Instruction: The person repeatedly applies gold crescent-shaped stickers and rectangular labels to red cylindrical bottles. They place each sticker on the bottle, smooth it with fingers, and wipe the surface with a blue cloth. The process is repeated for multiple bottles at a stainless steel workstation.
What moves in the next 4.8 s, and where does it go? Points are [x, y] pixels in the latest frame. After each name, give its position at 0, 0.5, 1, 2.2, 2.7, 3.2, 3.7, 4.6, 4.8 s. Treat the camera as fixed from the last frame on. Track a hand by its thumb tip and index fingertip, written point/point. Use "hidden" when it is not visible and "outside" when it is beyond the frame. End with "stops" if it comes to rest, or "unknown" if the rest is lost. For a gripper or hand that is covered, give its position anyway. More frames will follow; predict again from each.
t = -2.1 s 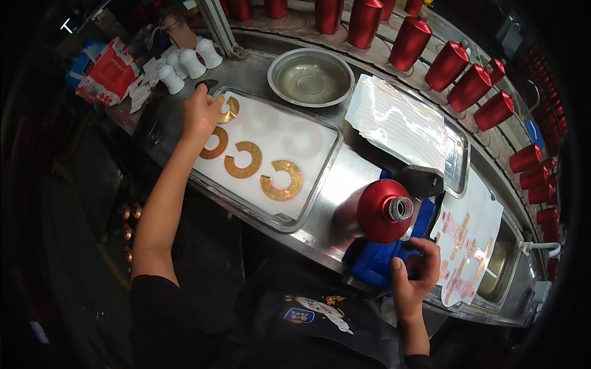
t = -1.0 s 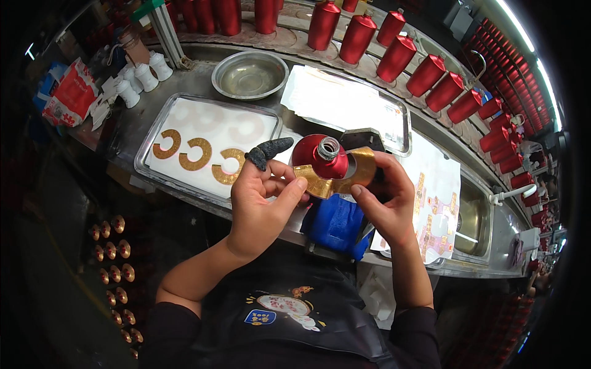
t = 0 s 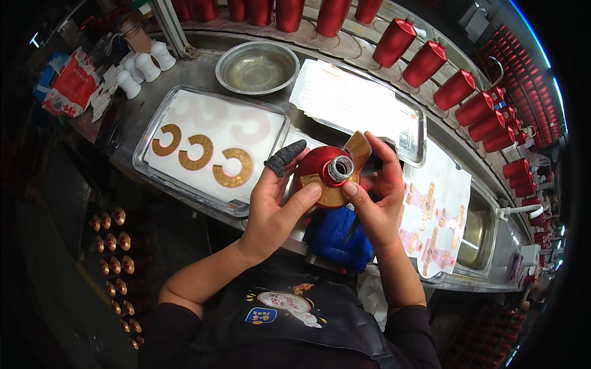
red bottle: [321, 173] [322, 174] [321, 174] [321, 172] [322, 169] [316, 180] [316, 185] stops
gold crescent sticker: [337, 191] [340, 192] [340, 192] [344, 185] [341, 177] [324, 187] [322, 197] [325, 199] [330, 193]
dark blue scraper: [355, 227] [354, 232] [357, 230] [359, 225] [366, 214] [358, 217] [357, 221] [356, 238] [345, 242]
left hand: [315, 190]/[300, 145] [318, 193]/[303, 145] [318, 193]/[303, 147] [323, 223]/[305, 192] [343, 220]/[337, 206] [329, 211]/[316, 150] [322, 225]/[315, 153] [319, 218]/[328, 161] [322, 207]/[328, 161]
right hand: [342, 187]/[368, 137] [343, 188]/[362, 138] [347, 187]/[363, 138] [349, 181]/[359, 135] [358, 165]/[358, 126] [340, 175]/[346, 132] [341, 181]/[350, 136] [347, 191]/[357, 157] [327, 203]/[342, 164]

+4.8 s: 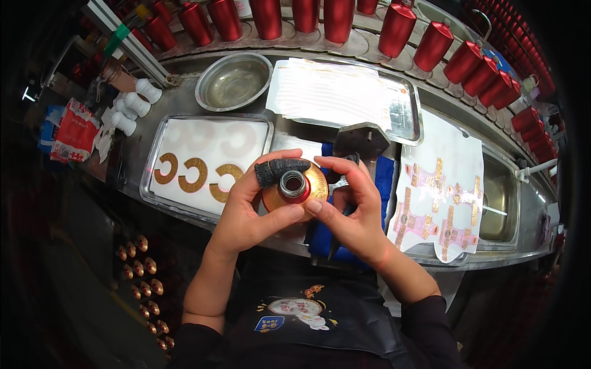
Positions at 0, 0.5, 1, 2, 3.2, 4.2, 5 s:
red bottle: [295, 191] [293, 192] [291, 191] [298, 191] [309, 190] [302, 187] [301, 187]
gold crescent sticker: [310, 195] [308, 197] [308, 198] [308, 204] [318, 199] [299, 193] [307, 196]
dark blue scraper: [336, 243] [331, 244] [336, 248] [357, 185] [311, 234] [330, 216] [292, 232]
left hand: [302, 211]/[301, 163] [299, 208]/[297, 158] [298, 210]/[295, 156] [301, 221]/[303, 164] [331, 206]/[295, 169] [325, 218]/[294, 159] [325, 208]/[281, 160]
right hand: [311, 205]/[321, 162] [312, 196]/[315, 164] [314, 209]/[317, 174] [341, 187]/[353, 167] [324, 233]/[304, 225] [318, 220]/[317, 215] [299, 241]/[283, 232]

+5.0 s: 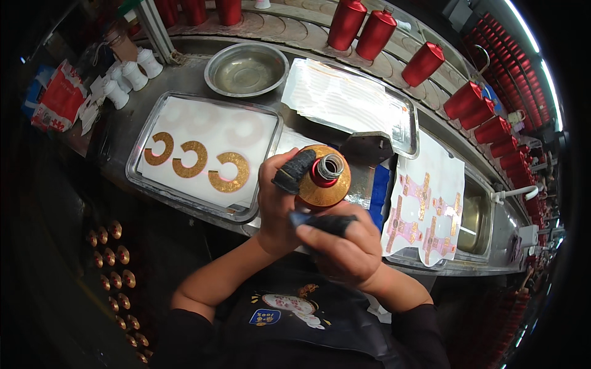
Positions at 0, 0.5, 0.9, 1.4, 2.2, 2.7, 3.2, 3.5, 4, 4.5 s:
red bottle: [320, 182] [310, 183] [303, 182] [310, 179] [305, 185] [305, 182] [313, 173] [312, 173] [362, 217] [360, 205]
gold crescent sticker: [325, 191] [322, 196] [319, 194] [322, 188] [317, 195] [316, 196] [320, 179] [320, 180] [381, 167] [380, 159]
dark blue scraper: [318, 224] [337, 230] [355, 155] [343, 140] [354, 174] [330, 134] [333, 193] [317, 239] [378, 269] hidden
left hand: [338, 205]/[308, 153] [327, 211]/[301, 158] [301, 231]/[295, 138] [311, 225]/[303, 145] [300, 230]/[303, 154] [310, 223]/[296, 148] [327, 196]/[289, 150] [326, 198]/[298, 144] [389, 194]/[353, 169] [382, 189]/[340, 167]
right hand: [319, 234]/[313, 223] [337, 227]/[339, 211] [345, 156]/[348, 144] [327, 144]/[331, 132] [341, 162]/[349, 147] [322, 146]/[319, 128] [330, 222]/[321, 206] [322, 233]/[316, 218] [365, 240]/[377, 209] [368, 227]/[372, 199]

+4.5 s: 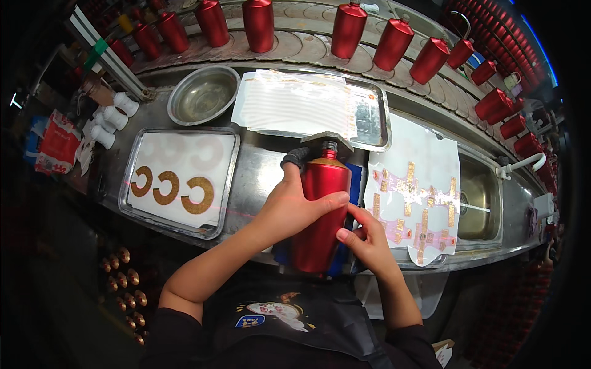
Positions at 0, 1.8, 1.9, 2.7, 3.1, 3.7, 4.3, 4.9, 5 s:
red bottle: [321, 212] [341, 198] stops
thin gold strip label: hidden [338, 254] [330, 259] [326, 253] [337, 253] [340, 252] [345, 249] stops
left hand: [340, 193]/[299, 175] [318, 242]/[318, 216] [310, 251]/[308, 230] [307, 251]/[298, 209] [321, 249]/[298, 202] [306, 239]/[297, 200] [328, 243]/[308, 203] stops
right hand: [335, 233]/[344, 202] [362, 251]/[367, 252] [351, 259]/[356, 260] [346, 256]/[351, 260] [359, 258]/[363, 261] [362, 253]/[367, 258] [366, 251]/[370, 254] stops

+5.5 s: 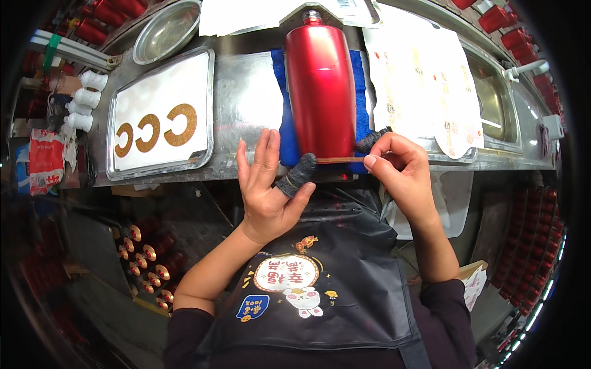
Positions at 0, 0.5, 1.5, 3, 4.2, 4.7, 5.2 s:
left hand: [308, 185]/[306, 164] [303, 185]/[295, 175] [299, 188]/[293, 161] [308, 178]/[320, 159] [314, 174]/[332, 159] [302, 185]/[291, 153] [318, 178]/[326, 162]

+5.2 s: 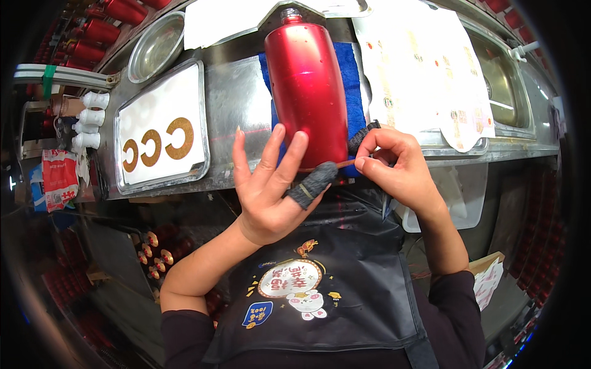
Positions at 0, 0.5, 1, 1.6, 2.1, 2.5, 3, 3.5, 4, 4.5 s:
red bottle: [307, 93] [307, 93] [307, 93] [307, 93] [307, 93] [307, 93] [297, 96] [289, 99] stops
dark blue scraper: [385, 203] [378, 211] [382, 208] [377, 213] [376, 208] [361, 219] [336, 226] [329, 231] [334, 228] [334, 230]
thin gold strip label: [340, 165] [315, 172] [336, 167] [316, 172] [313, 171] [309, 173] [306, 175] [307, 175] [301, 179] [295, 180]
left hand: [317, 183]/[323, 166] [297, 186]/[281, 154] [312, 184]/[314, 171] [297, 192]/[282, 166] [312, 181]/[314, 171] [303, 180]/[270, 122] [294, 172]/[268, 124] [286, 181]/[263, 142] [286, 182]/[262, 140] [290, 188]/[249, 140]
right hand: [358, 163]/[363, 165] [351, 169]/[353, 170] [352, 163]/[356, 165] [347, 167]/[352, 167] [344, 163]/[350, 166] [348, 169]/[345, 156] [320, 172]/[339, 133] [309, 178]/[328, 134] [324, 170]/[327, 136] [313, 174]/[326, 135]

